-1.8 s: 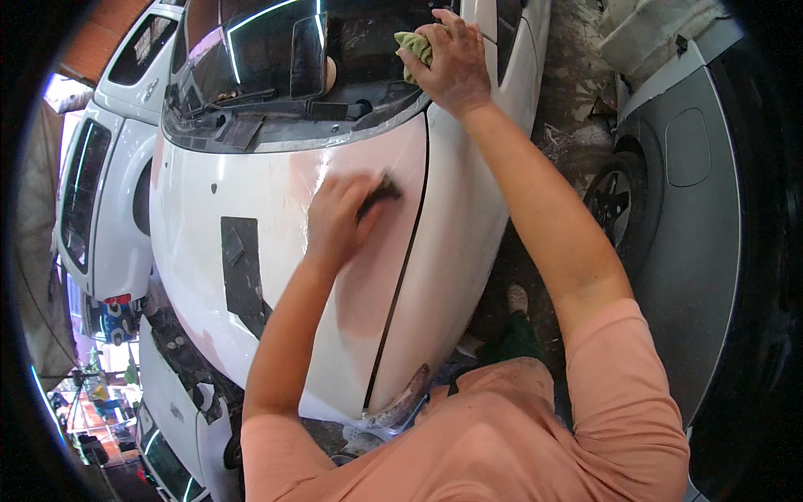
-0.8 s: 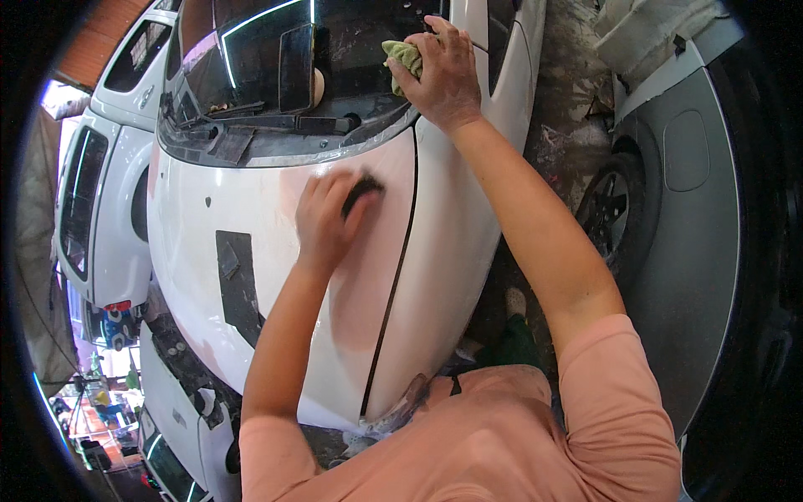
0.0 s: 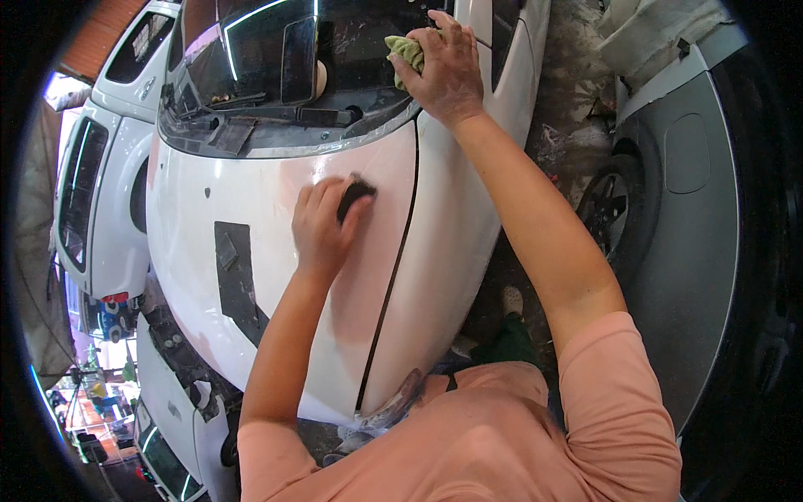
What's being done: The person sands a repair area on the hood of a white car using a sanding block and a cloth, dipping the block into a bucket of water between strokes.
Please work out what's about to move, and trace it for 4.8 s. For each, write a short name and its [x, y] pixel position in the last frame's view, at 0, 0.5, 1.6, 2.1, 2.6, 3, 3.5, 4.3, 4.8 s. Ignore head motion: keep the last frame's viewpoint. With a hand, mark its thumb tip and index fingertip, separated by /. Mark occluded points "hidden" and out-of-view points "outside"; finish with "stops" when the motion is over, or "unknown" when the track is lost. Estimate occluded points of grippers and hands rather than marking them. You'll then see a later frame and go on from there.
green cloth: [405, 56] [397, 57] hidden [415, 54] [411, 55] [411, 58] [378, 128] [415, 135] [396, 263]
short black sanding block: [355, 197] [367, 151] [372, 201] [363, 235] [357, 235] [405, 137] [289, 384] [331, 412] [332, 423]
left hand: [370, 191]/[353, 173] [377, 159]/[357, 151] [375, 209]/[369, 185] [370, 234]/[361, 213] [369, 231]/[358, 211] [408, 146]/[394, 127] [291, 380]/[281, 373] [331, 416]/[323, 406] [332, 424]/[326, 417]

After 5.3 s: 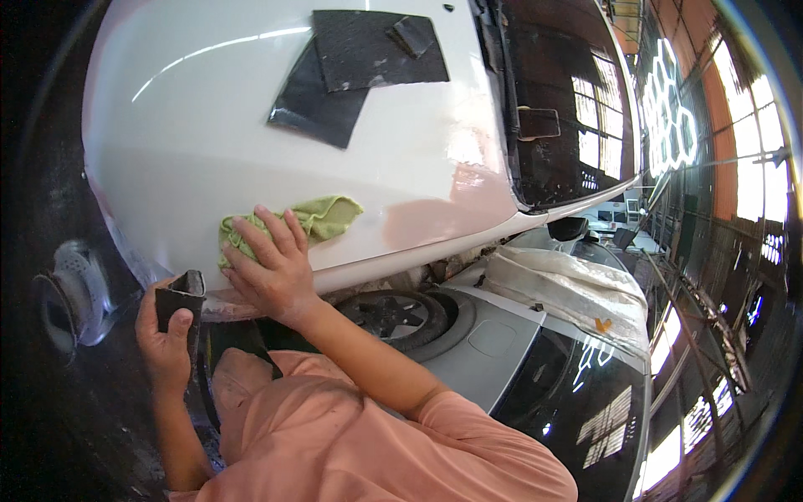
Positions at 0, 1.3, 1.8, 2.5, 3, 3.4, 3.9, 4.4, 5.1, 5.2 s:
green cloth: [291, 227] [280, 240] stops
short black sanding block: [181, 305] [209, 366] [62, 319] [68, 302] [65, 309] [63, 315] [59, 326] stops
long brown sanding block: hidden hidden hidden hidden hidden [61, 297] [124, 393] [242, 501] stops
black sandpaper sheet: hidden hidden hidden hidden hidden [64, 283] [122, 385] [243, 496] [236, 480] [238, 482]
left hand: [184, 306]/[176, 285] [215, 377]/[208, 340] [69, 327]/[61, 310] [74, 316]/[69, 303] [80, 318]/[78, 311] [64, 303]/[57, 286] [116, 372]/[121, 352] [247, 498]/[254, 483] [217, 486]/[218, 458] [212, 486]/[219, 462]
right hand: [232, 269]/[229, 248] [310, 404]/[330, 387] [250, 427]/[262, 412] [211, 448]/[219, 440] [200, 447]/[207, 440] [150, 410]/[156, 394] [139, 410]/[134, 395] outside/[238, 490] [246, 496]/[248, 477] [248, 497]/[249, 479]

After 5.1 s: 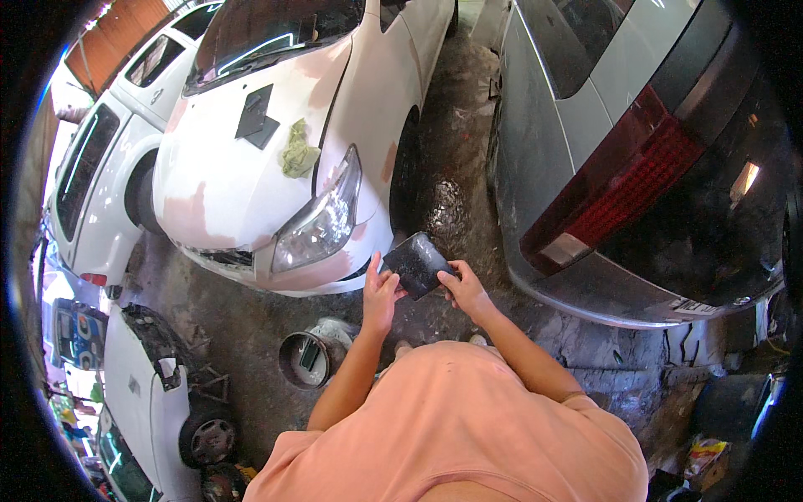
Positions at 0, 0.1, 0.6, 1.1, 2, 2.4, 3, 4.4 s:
long brown sanding block: [437, 279] [437, 280] [441, 282] [453, 276] [452, 272] [433, 266] [442, 264] [405, 103]
black sandpaper sheet: [417, 265] [417, 263] [423, 264] [403, 245] [413, 264] [442, 252] [450, 249] [402, 103]
left hand: [397, 276]/[382, 252] [394, 279]/[380, 252] [400, 271]/[400, 257] [381, 251]/[386, 255] [396, 265]/[405, 259] [417, 266]/[426, 259] [433, 263]/[436, 257] [368, 135]/[347, 127]
right hand: [439, 274]/[444, 267] [438, 272]/[443, 267] [450, 265]/[445, 275] [467, 280]/[460, 280] [462, 274]/[458, 265] [447, 292]/[454, 264] [449, 289]/[458, 261] [409, 111]/[402, 94]

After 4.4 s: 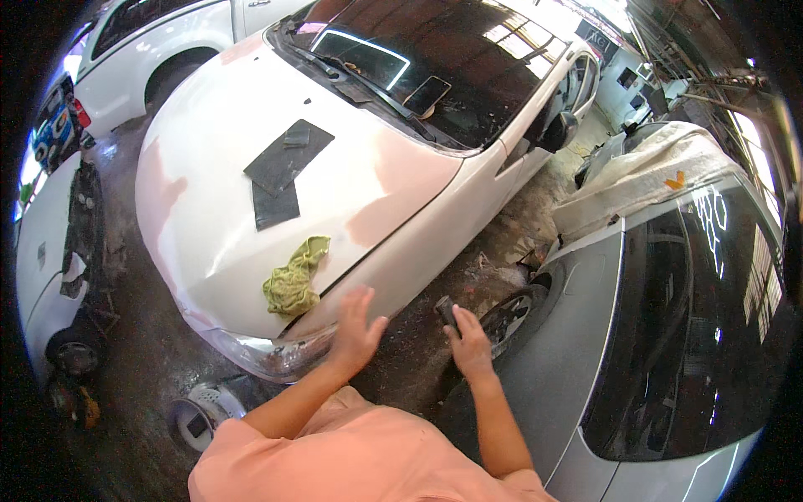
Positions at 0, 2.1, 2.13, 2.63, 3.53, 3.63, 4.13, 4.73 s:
green cloth: [295, 279] [376, 120] [369, 120] [286, 220] [286, 229] [287, 230] [284, 219] [283, 211]
long brown sanding block: [449, 318] [394, 177] [382, 177] [355, 181] [365, 178] [380, 178] [407, 170] [403, 167]
black sandpaper sheet: [447, 314] [389, 182] [377, 181] [350, 185] [354, 181] [374, 180] [403, 172] [400, 168]
left hand: [383, 325]/[367, 293] [385, 122]/[371, 120] [377, 123]/[363, 121] [285, 215]/[263, 220] [288, 214]/[265, 219] [286, 220]/[263, 226] [287, 217]/[264, 225] [290, 211]/[267, 219]
right hand: [446, 328]/[454, 304] [396, 181]/[378, 178] [383, 183]/[366, 180] [372, 180]/[351, 184] [372, 182]/[353, 179] [393, 178]/[372, 177] [414, 167]/[392, 175] [410, 163]/[386, 171]

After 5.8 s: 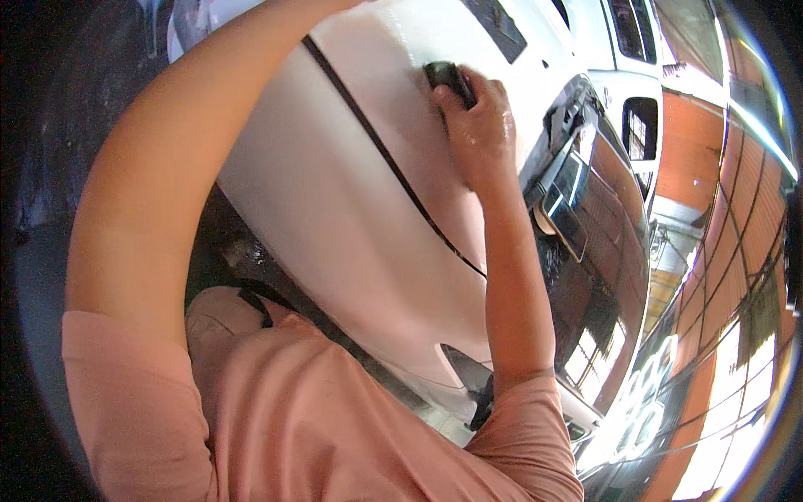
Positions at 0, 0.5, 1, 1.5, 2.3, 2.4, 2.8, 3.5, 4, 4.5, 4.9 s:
long brown sanding block: [452, 98] [435, 77] [432, 94] [452, 160] [445, 107] [467, 197] [460, 172] [448, 98] [461, 160] [466, 172] [463, 172]
black sandpaper sheet: [448, 83] [431, 68] [428, 86] [448, 154] [442, 96] [464, 193] [458, 168] [445, 87] [458, 151] [463, 166] [461, 168]
right hand: [438, 94]/[455, 73] [431, 92]/[441, 64] [432, 115]/[439, 83] [446, 167]/[451, 130] [436, 119]/[438, 85] [455, 214]/[454, 166] [450, 170]/[450, 136] [438, 111]/[442, 76] [447, 155]/[450, 115] [453, 168]/[456, 131] [454, 167]/[453, 128]

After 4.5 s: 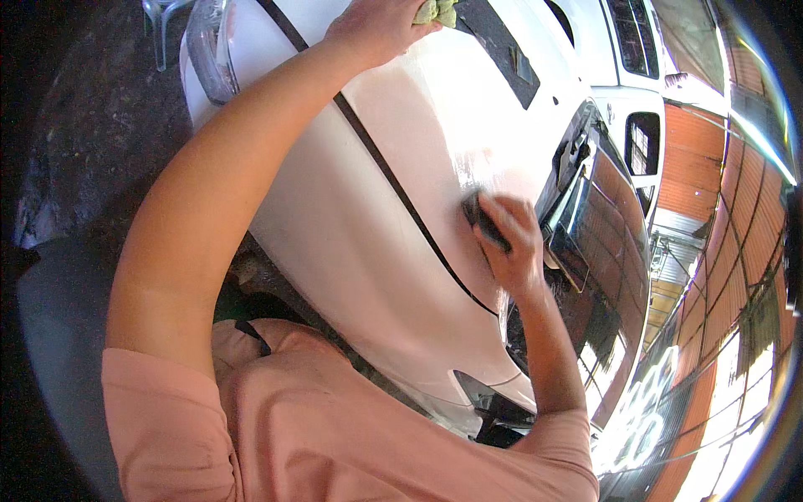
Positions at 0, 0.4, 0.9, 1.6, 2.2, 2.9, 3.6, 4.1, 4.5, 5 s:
green cloth: [435, 13] [435, 15] [434, 16] [432, 18] [424, 14] [423, 16] [422, 17] [418, 17] [405, 6] [485, 296]
long brown sanding block: [486, 223] [484, 224] [482, 172] [482, 172] [465, 179] [471, 248] [458, 166] [460, 162] [560, 211] [516, 341]
black sandpaper sheet: [483, 218] [481, 220] [479, 161] [481, 162] [462, 173] [468, 245] [456, 161] [457, 157] [577, 194] [532, 339]
right hand: [474, 219]/[479, 186] [475, 218]/[477, 184] [473, 180]/[477, 149] [473, 183]/[479, 149] [457, 185]/[460, 150] [458, 258]/[464, 220] [449, 179]/[457, 142] [451, 177]/[459, 138] [588, 187]/[577, 170] [546, 340]/[549, 321]

